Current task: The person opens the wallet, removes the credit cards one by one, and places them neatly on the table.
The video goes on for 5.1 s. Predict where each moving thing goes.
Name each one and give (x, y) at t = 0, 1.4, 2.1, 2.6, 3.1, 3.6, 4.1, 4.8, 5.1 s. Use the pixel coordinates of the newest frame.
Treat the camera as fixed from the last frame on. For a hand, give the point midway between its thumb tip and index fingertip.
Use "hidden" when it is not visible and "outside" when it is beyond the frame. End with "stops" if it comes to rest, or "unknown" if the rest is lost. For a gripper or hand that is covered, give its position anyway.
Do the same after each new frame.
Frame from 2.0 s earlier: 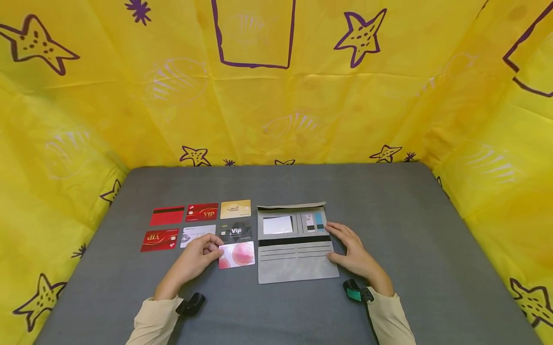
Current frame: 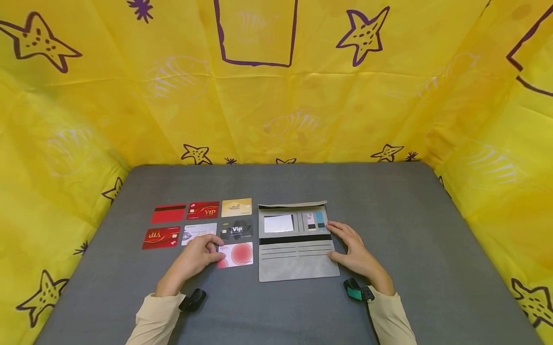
left hand: (219, 254) (261, 240) (290, 231) (305, 227) (308, 225) (310, 223) stops

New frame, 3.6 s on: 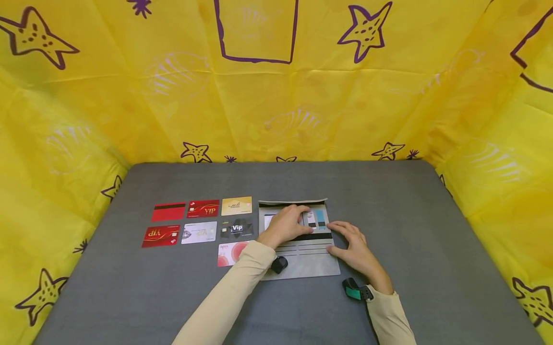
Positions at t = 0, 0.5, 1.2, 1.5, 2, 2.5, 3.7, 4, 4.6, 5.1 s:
white card with black stripe: (311, 219) (311, 219) (311, 219) (313, 219) (319, 219) (315, 220) (319, 221) (320, 223) (325, 224) (326, 223)
right hand: (326, 238) (325, 238) (326, 238) (325, 238) (325, 238) (326, 238) (328, 233) (330, 233) (338, 233) (333, 234)

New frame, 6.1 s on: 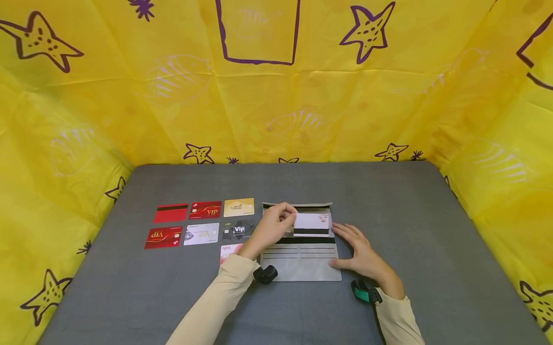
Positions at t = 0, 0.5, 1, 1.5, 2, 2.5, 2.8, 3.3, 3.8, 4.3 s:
white card with black stripe: (311, 224) (283, 240) (249, 250) (214, 257) (196, 261) stops
left hand: (293, 217) (263, 232) (230, 243) (195, 249) (177, 253) (177, 255) (182, 259) (182, 260) (181, 259) (183, 253)

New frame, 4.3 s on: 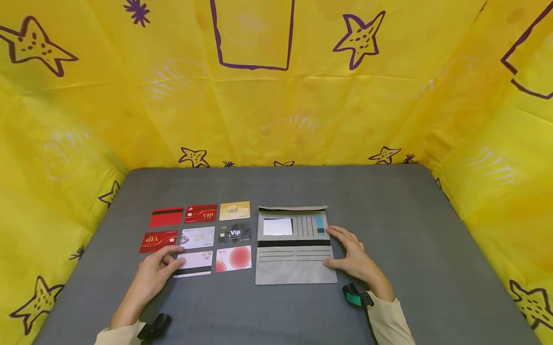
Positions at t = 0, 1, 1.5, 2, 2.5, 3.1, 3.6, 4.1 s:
left hand: (179, 257) (248, 239) (282, 234) (295, 230) (304, 228) (316, 230) stops

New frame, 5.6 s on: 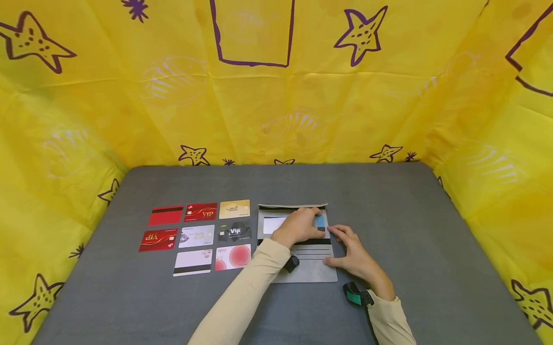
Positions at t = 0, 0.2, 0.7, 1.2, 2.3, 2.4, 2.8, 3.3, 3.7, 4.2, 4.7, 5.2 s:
blue card with black stripe: (321, 222) (319, 223) (322, 223) (325, 222) (326, 223) (326, 223) (326, 223) (330, 226) (341, 220) (328, 225) (307, 237) (306, 239)
left hand: (321, 225) (321, 227) (322, 227) (325, 224) (317, 214) (318, 214) (319, 212) (327, 213) (337, 210) (324, 216) (307, 229) (298, 239)

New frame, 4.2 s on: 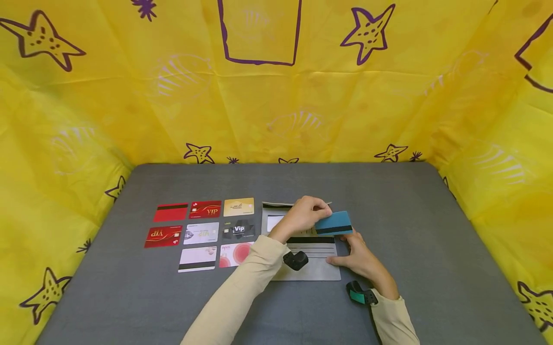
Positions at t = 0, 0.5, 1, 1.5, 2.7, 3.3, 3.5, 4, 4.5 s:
blue card with black stripe: (333, 224) (311, 236) (310, 238) (303, 244) (231, 260) (187, 259) (172, 261) (154, 264) hidden
left hand: (329, 215) (311, 228) (301, 238) (291, 238) (218, 251) (171, 252) (157, 252) (139, 255) unknown

